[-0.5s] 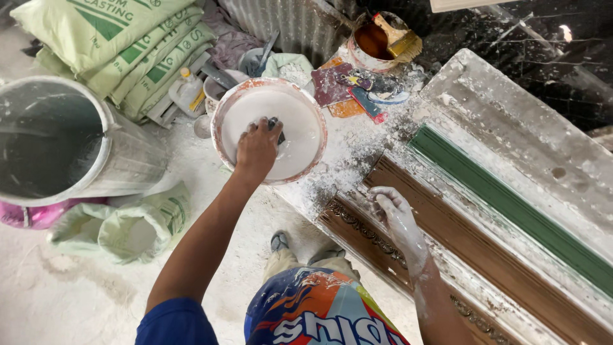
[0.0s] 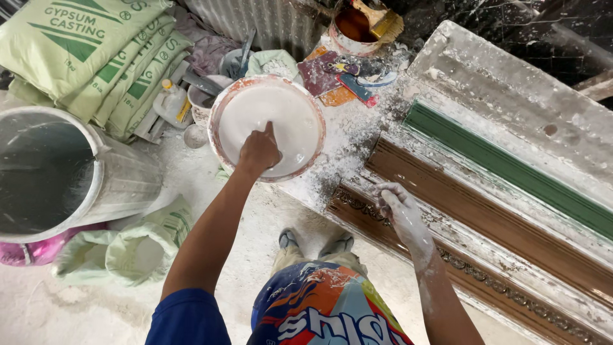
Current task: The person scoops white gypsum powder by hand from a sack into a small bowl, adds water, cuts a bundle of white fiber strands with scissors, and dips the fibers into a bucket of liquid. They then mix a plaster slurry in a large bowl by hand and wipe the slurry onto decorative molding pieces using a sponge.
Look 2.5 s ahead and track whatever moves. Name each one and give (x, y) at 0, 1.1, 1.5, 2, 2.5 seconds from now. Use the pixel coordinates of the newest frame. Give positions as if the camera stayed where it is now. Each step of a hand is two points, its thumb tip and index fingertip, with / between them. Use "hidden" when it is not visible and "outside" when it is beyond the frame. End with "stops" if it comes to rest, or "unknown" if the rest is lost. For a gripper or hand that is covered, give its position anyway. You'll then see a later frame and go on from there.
plaster-coated rectangular scoop: hidden (280, 118) (274, 115) (289, 109) (376, 132)
left hand: (271, 146)/(265, 121) (262, 121)/(262, 108) (255, 116)/(253, 106) (264, 111)/(269, 103) (348, 129)/(353, 121)
right hand: (385, 191)/(379, 189) (384, 198)/(378, 195) (382, 199)/(377, 195) (390, 207)/(385, 204) (427, 230)/(422, 226)

